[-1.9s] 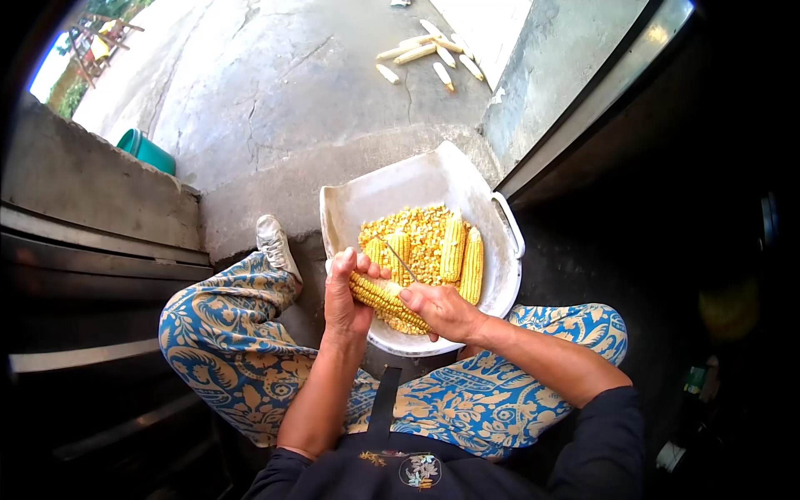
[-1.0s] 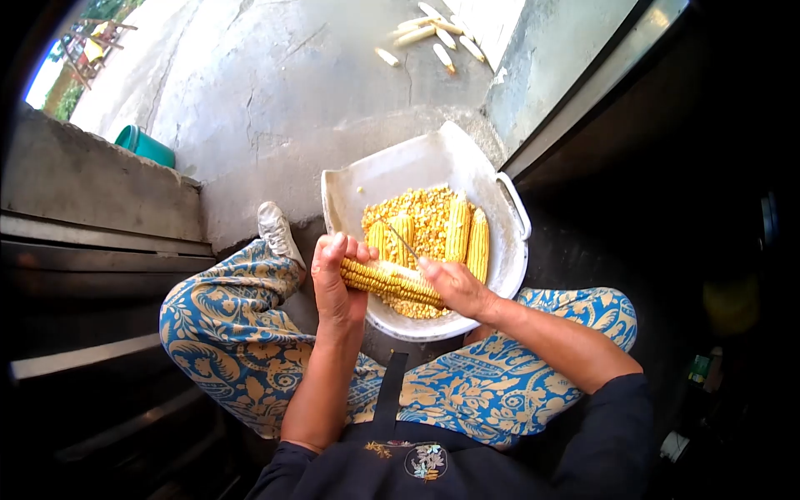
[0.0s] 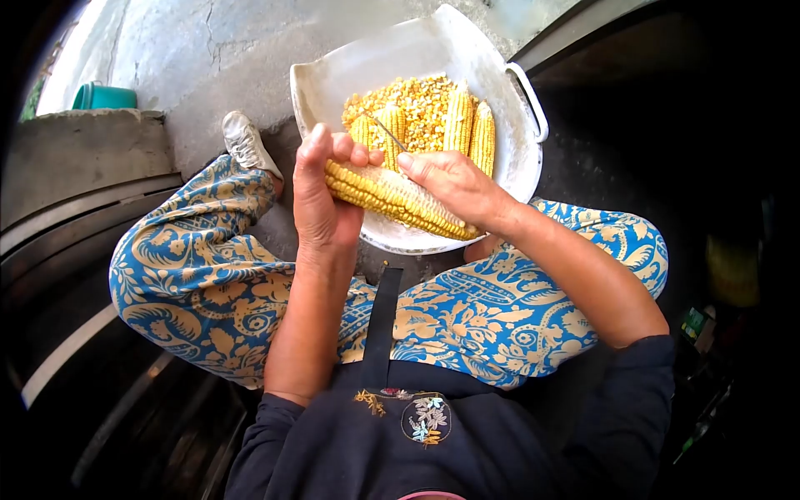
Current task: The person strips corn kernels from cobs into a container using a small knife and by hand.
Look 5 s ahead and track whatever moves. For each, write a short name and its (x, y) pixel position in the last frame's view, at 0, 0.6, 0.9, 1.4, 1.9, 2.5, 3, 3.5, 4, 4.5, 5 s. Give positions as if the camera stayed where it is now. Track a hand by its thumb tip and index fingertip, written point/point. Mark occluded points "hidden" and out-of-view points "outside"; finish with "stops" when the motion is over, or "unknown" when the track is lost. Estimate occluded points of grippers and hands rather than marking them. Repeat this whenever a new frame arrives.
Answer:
partly shelled corn cob: (400, 200) (363, 179) (363, 184) (373, 185) (362, 184) (365, 180) (375, 188) (380, 193) (397, 201) (393, 196) (400, 198)
left hand: (317, 128)/(327, 155) (265, 133)/(281, 150) (275, 130)/(287, 144) (299, 130)/(299, 149) (287, 132)/(292, 152) (272, 131)/(280, 146) (305, 134)/(318, 146) (303, 133)/(318, 144) (334, 139)/(342, 153) (315, 133)/(328, 145) (334, 136)/(344, 152)
right hand: (402, 159)/(399, 184) (419, 161)/(421, 178) (418, 158)/(418, 201) (414, 158)/(411, 188) (398, 184)/(418, 205) (429, 136)/(409, 190) (391, 191)/(407, 203) (399, 167)/(402, 196) (396, 177)/(405, 204) (388, 187)/(399, 195) (385, 186)/(388, 187)

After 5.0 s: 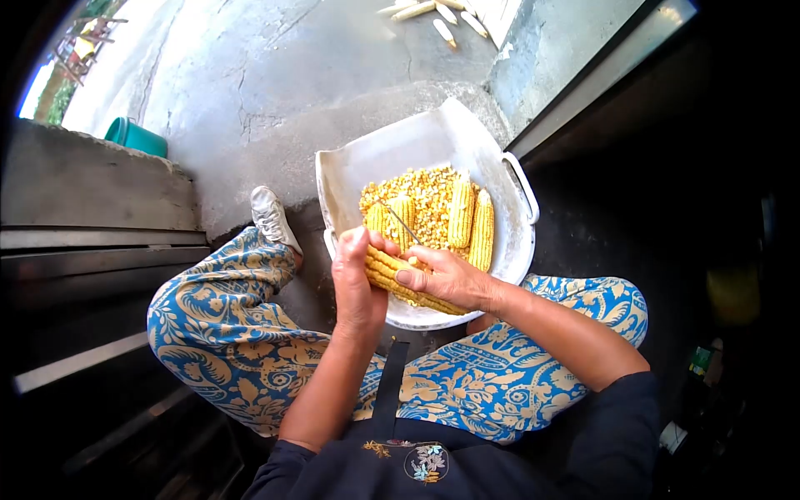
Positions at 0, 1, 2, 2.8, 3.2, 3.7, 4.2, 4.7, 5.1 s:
partly shelled corn cob: (410, 281) (429, 285) (427, 254) (423, 253) (422, 251) (420, 254) (433, 238) stops
left hand: (360, 229)/(367, 242) (392, 240)/(395, 251) (404, 255)/(407, 234) (390, 239)/(400, 229) (368, 230)/(396, 217) (374, 231)/(391, 226) (455, 288)/(421, 230) (448, 285)/(435, 250) (443, 278)/(428, 254)
right hand: (399, 272)/(400, 271) (416, 251)/(410, 268) (429, 278)/(446, 256) (425, 277)/(438, 246) (423, 274)/(437, 244) (419, 277)/(433, 250) (428, 235)/(428, 224) (437, 210)/(430, 218) (438, 215)/(431, 211)

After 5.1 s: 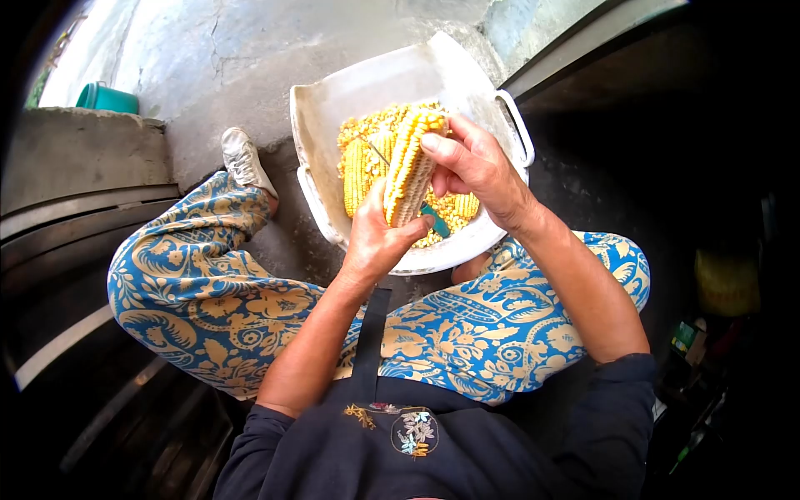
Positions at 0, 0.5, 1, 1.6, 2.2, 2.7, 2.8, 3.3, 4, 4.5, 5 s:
partly shelled corn cob: (412, 172) (432, 205) (433, 216) (429, 197) (432, 191) (427, 204) (427, 202) (422, 189) (413, 197) (397, 196) (377, 208)
left hand: (430, 218)/(413, 191) (439, 260)/(435, 242) (428, 280)/(431, 259) (435, 250)/(428, 228) (437, 252)/(431, 224) (434, 268)/(439, 226) (434, 267)/(438, 226) (433, 232)/(417, 198) (392, 240)/(384, 216) (384, 247)/(376, 206) (347, 259)/(336, 228)
right hand: (425, 140)/(417, 138) (444, 141)/(468, 137) (452, 152)/(476, 163) (445, 136)/(443, 169) (451, 134)/(451, 136) (454, 143)/(485, 155) (461, 131)/(478, 153) (431, 130)/(441, 155) (437, 189)/(424, 169) (438, 165)/(433, 186) (442, 207)/(411, 214)

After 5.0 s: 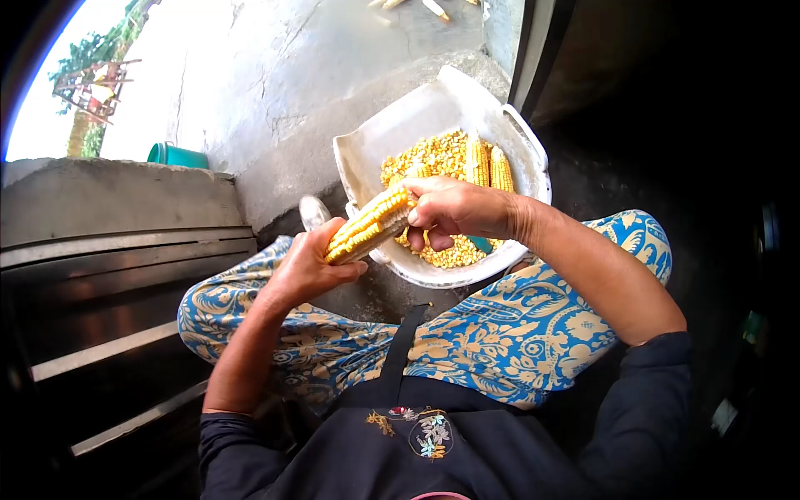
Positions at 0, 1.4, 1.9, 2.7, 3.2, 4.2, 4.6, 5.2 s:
partly shelled corn cob: (372, 224) (396, 159) (384, 158) (363, 156) (365, 152) (367, 157) (362, 151) (370, 150)
left hand: (361, 269)/(352, 244) (393, 209)/(381, 182) (382, 203)/(369, 172) (371, 203)/(354, 176) (371, 201)/(355, 173) (375, 210)/(359, 172) (378, 215)/(362, 158) (379, 224)/(368, 154)
right hand: (408, 213)/(395, 224) (388, 150)/(397, 156) (372, 147)/(383, 160) (344, 163)/(359, 160) (340, 171)/(361, 165) (345, 190)/(354, 164) (328, 189)/(348, 159) (348, 180)/(359, 164)

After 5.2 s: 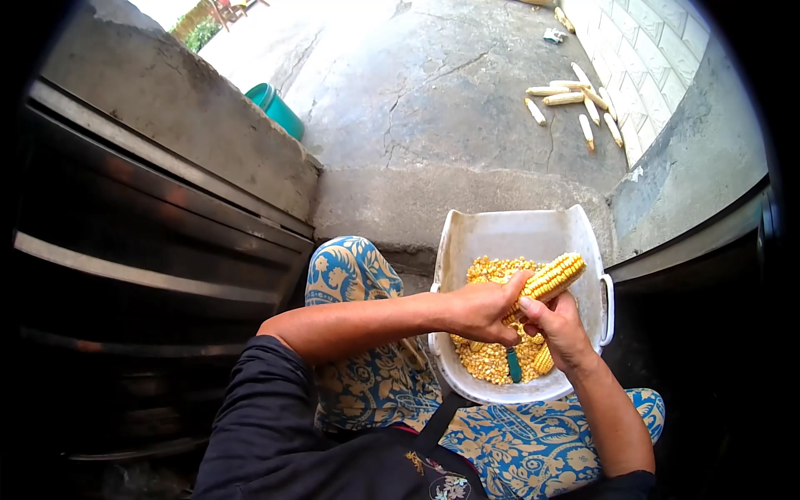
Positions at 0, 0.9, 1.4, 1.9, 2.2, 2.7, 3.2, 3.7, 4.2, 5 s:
partly shelled corn cob: (542, 285) (511, 276) (513, 277) (514, 271) (518, 273) (521, 274) (523, 271) (528, 280) (529, 282) (518, 274)
left hand: (516, 340)/(530, 281) (533, 240)/(517, 237) (526, 231)/(510, 229) (519, 223)/(506, 226) (515, 219)/(503, 221) (506, 213)/(499, 222) (499, 206)/(493, 217) (510, 217)/(500, 230) (511, 220)/(500, 233) (519, 224)/(501, 226)
right hand: (526, 302)/(524, 287) (512, 310)/(513, 289) (537, 291)/(527, 293) (539, 299)/(535, 294) (560, 277)/(536, 291) (566, 279)/(548, 304) (570, 284)/(554, 293) (539, 301)/(549, 293) (569, 275)/(545, 294) (528, 324)/(535, 304)

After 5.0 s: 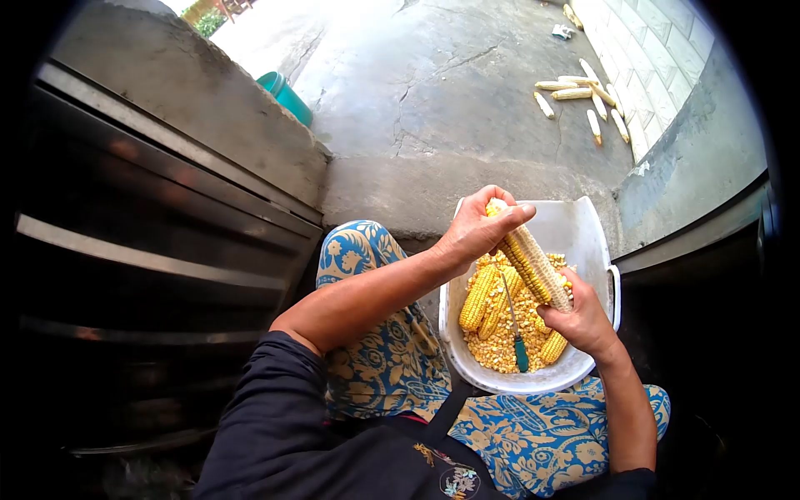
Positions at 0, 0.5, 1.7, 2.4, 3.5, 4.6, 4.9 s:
partly shelled corn cob: (530, 259) (533, 268) (560, 261) (543, 249) hidden (538, 255) (535, 248)
left hand: (533, 208)/(514, 210) (545, 220)/(523, 221) (572, 239)/(571, 222) unknown
right hand: (539, 310)/(546, 291) (547, 301)/(555, 268) (564, 274)/(552, 261) (564, 276)/(546, 246) unknown

